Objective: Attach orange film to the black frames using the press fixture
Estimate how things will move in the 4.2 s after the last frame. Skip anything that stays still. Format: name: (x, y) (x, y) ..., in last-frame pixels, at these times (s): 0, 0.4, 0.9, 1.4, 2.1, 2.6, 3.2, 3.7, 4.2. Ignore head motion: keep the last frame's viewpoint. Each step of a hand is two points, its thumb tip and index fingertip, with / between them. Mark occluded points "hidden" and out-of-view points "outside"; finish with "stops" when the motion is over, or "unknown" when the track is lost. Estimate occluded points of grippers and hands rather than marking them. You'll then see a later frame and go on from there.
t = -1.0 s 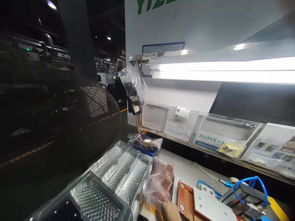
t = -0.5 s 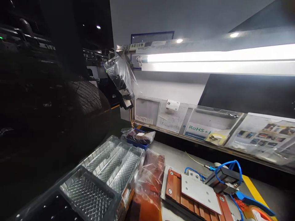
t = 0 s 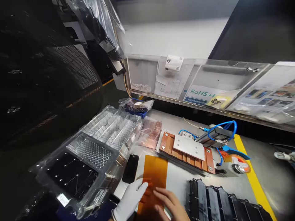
stack of orange film sheets: (153, 183) (180, 183) (173, 200) (160, 193) (158, 173) stops
orange film sheet: hidden hidden (207, 197) (224, 188) (208, 179) (208, 157) (196, 142) stops
left hand: (148, 183)/(151, 182) (169, 192)/(176, 191) (180, 194)/(182, 194) (151, 171)/(149, 177) (196, 182)/(195, 185) (184, 150)/(179, 154) (177, 139)/(173, 140) stops

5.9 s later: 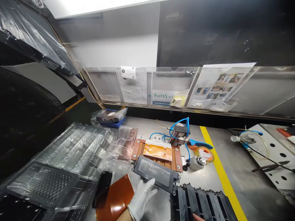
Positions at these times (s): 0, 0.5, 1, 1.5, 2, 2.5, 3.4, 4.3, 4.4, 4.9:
black plastic frame: (155, 174) (157, 155) (158, 150) (159, 150) (158, 152) (157, 187) (159, 189) (149, 194) (150, 196) (154, 200)
left hand: (154, 180)/(151, 175) (156, 165)/(152, 162) (159, 160)/(161, 154) (150, 152)/(148, 142) (145, 150)/(144, 149) (131, 173)/(135, 171) (149, 190)/(156, 185) (157, 208)/(158, 201) (151, 202)/(153, 198) (129, 190)/(131, 190)

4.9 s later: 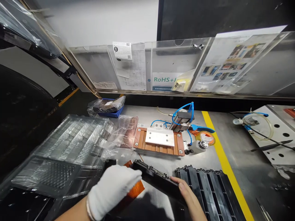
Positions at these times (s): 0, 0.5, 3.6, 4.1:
stack of orange film sheets: (131, 185) (131, 185) (128, 194) (128, 205)
black plastic frame: (158, 182) hidden (55, 174) (55, 174)
right hand: (179, 182)/(170, 180) (161, 186)/(141, 188) (139, 209)/(134, 191) outside/(134, 199)

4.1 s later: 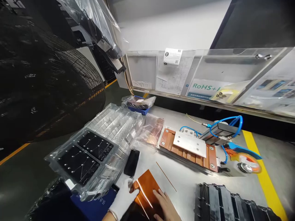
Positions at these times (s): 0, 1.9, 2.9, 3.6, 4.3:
stack of orange film sheets: (147, 194) (182, 204) (159, 171) stops
orange film sheet: hidden (206, 186) (204, 176) (203, 153) (194, 139)
left hand: (136, 190)/(134, 182) (178, 192)/(170, 190) unknown
right hand: (161, 218)/(153, 192) (202, 185)/(194, 186) (202, 172)/(198, 175) (226, 160)/(214, 163) (206, 144)/(209, 153)

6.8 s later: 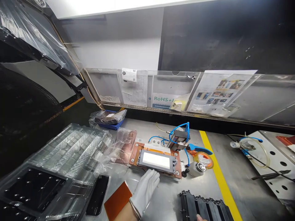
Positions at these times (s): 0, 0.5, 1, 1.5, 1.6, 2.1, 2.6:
black plastic frame: (156, 161) (157, 155) (159, 156) (157, 157) (157, 164) (153, 199) (154, 198)
left hand: (152, 172)/(151, 168) (158, 167)/(159, 161) (156, 161)/(154, 149) (144, 155)/(143, 152) (143, 162)/(141, 158) (128, 176)/(131, 173) (130, 188)/(136, 188)

